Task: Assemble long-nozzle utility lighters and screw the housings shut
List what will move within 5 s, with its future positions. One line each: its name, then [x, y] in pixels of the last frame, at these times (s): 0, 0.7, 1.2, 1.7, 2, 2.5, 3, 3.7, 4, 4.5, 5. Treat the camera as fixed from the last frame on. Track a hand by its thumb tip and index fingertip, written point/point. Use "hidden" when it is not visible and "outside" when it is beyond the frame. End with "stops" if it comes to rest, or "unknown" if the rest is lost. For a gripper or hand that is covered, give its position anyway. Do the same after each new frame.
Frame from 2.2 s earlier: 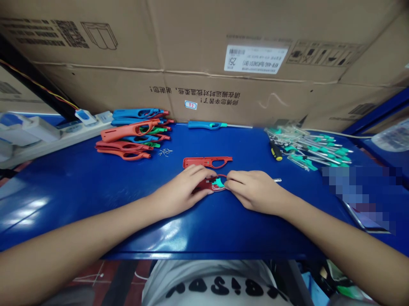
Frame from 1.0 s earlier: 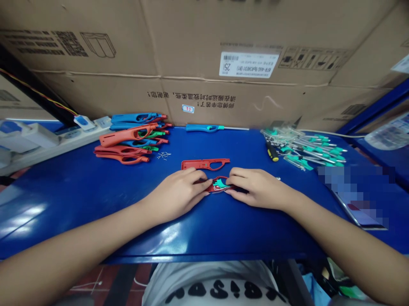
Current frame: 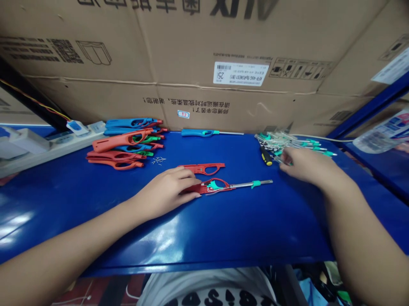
clear lighter fuel tank: hidden [212, 195] [204, 173] [204, 177] [203, 177] [205, 180] [206, 184] stops
left hand: [199, 193]/[202, 187] [209, 199]/[215, 196] [202, 178]/[200, 182] [203, 181]/[200, 187] [203, 181]/[200, 186] [203, 183]/[202, 189] [206, 187]/[204, 193] [206, 193]/[208, 193] [206, 190]/[208, 191] stops
right hand: [282, 165]/[284, 164] [213, 206]/[219, 194] [223, 191]/[221, 192] [229, 191]/[229, 193] [231, 191]/[229, 193] [229, 191]/[230, 195] [228, 191]/[226, 194] [222, 187]/[216, 187] [224, 181]/[221, 189] [222, 186]/[220, 188] [223, 189]/[219, 191]

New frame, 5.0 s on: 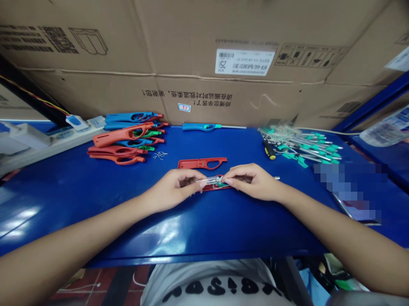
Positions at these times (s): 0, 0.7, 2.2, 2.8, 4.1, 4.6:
right hand: [226, 183]/[221, 185] [225, 182]/[226, 187] [224, 180]/[225, 184] [224, 180]/[225, 185] [222, 178]/[226, 183] [223, 173]/[228, 183]

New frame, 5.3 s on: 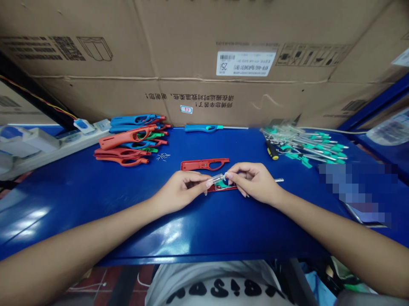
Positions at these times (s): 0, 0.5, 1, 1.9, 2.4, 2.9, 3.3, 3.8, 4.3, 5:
clear lighter fuel tank: [215, 178] [208, 177] [207, 184] [207, 184] stops
left hand: [214, 185]/[214, 192] [206, 181]/[208, 175] [205, 189]/[208, 184] [205, 190]/[215, 185] [206, 190]/[215, 187] [207, 189]/[213, 187] [206, 188]/[215, 185] [208, 190]/[215, 185] [209, 191]/[217, 185] [207, 192]/[214, 188]
right hand: [225, 174]/[227, 179] [229, 168]/[226, 174] [230, 167]/[227, 170] [229, 169]/[226, 171] [230, 190]/[217, 186] [229, 194]/[215, 192] [229, 194]/[215, 191] [230, 193]/[217, 191] [230, 194]/[216, 192] [230, 190]/[223, 191]

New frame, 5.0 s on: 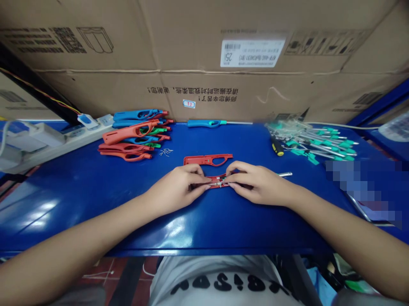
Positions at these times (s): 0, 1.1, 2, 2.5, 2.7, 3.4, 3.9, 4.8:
left hand: [209, 187]/[217, 184] [216, 202]/[231, 184] stops
right hand: [233, 186]/[226, 186] [238, 182]/[237, 183] [240, 181]/[237, 185] [238, 180]/[236, 184] [238, 180]/[238, 184] [238, 182]/[238, 185] stops

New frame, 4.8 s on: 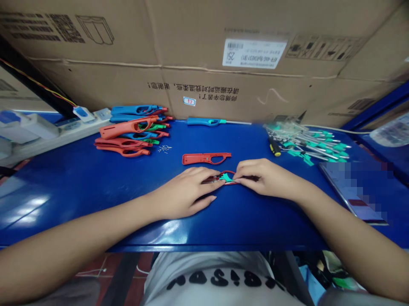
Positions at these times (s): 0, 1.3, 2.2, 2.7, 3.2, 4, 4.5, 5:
red lighter housing cover half: [206, 158] [206, 158] [206, 158] [206, 158] [207, 158] [220, 165] [217, 177] [216, 178]
left hand: [214, 199]/[228, 184] [208, 190]/[233, 183] [208, 191]/[230, 183] [207, 191]/[229, 183] [206, 189]/[228, 184] [202, 172]/[215, 159] [204, 184]/[207, 176] [202, 186]/[205, 180]
right hand: [237, 181]/[234, 186] [234, 180]/[234, 185] [234, 179]/[235, 185] [233, 180]/[235, 185] [238, 167]/[221, 162] [237, 162]/[239, 162] [229, 185]/[223, 170] [228, 186]/[221, 173]

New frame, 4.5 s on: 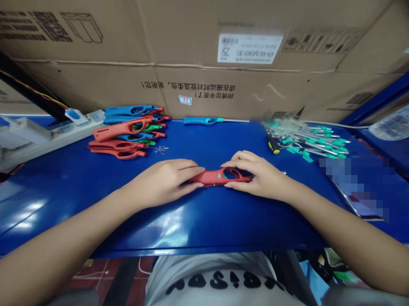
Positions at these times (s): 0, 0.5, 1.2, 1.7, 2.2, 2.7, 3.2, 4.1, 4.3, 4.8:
red lighter body with green trigger and metal nozzle: [219, 184] [217, 183] [217, 179] [218, 176] [218, 173] [216, 175] [214, 180] [206, 164] [209, 166] [208, 174]
red lighter housing cover half: [215, 177] [214, 178] [214, 175] [215, 172] [215, 169] [213, 172] [211, 176] [203, 161] [205, 164] [204, 172]
left hand: [201, 185]/[205, 176] [200, 187]/[203, 180] [204, 185]/[205, 175] [208, 181]/[205, 177] [207, 178]/[205, 176] [209, 180]/[203, 179] [208, 186]/[208, 175] [195, 169]/[192, 163] [198, 172]/[198, 168] [204, 166]/[184, 181]
right hand: [228, 185]/[221, 170] [227, 186]/[219, 173] [229, 180]/[223, 170] [227, 177]/[228, 174] [233, 174]/[237, 170] [231, 177]/[234, 173] [235, 177]/[235, 178] [250, 162]/[247, 152] [242, 166]/[240, 162] [232, 179]/[233, 179]

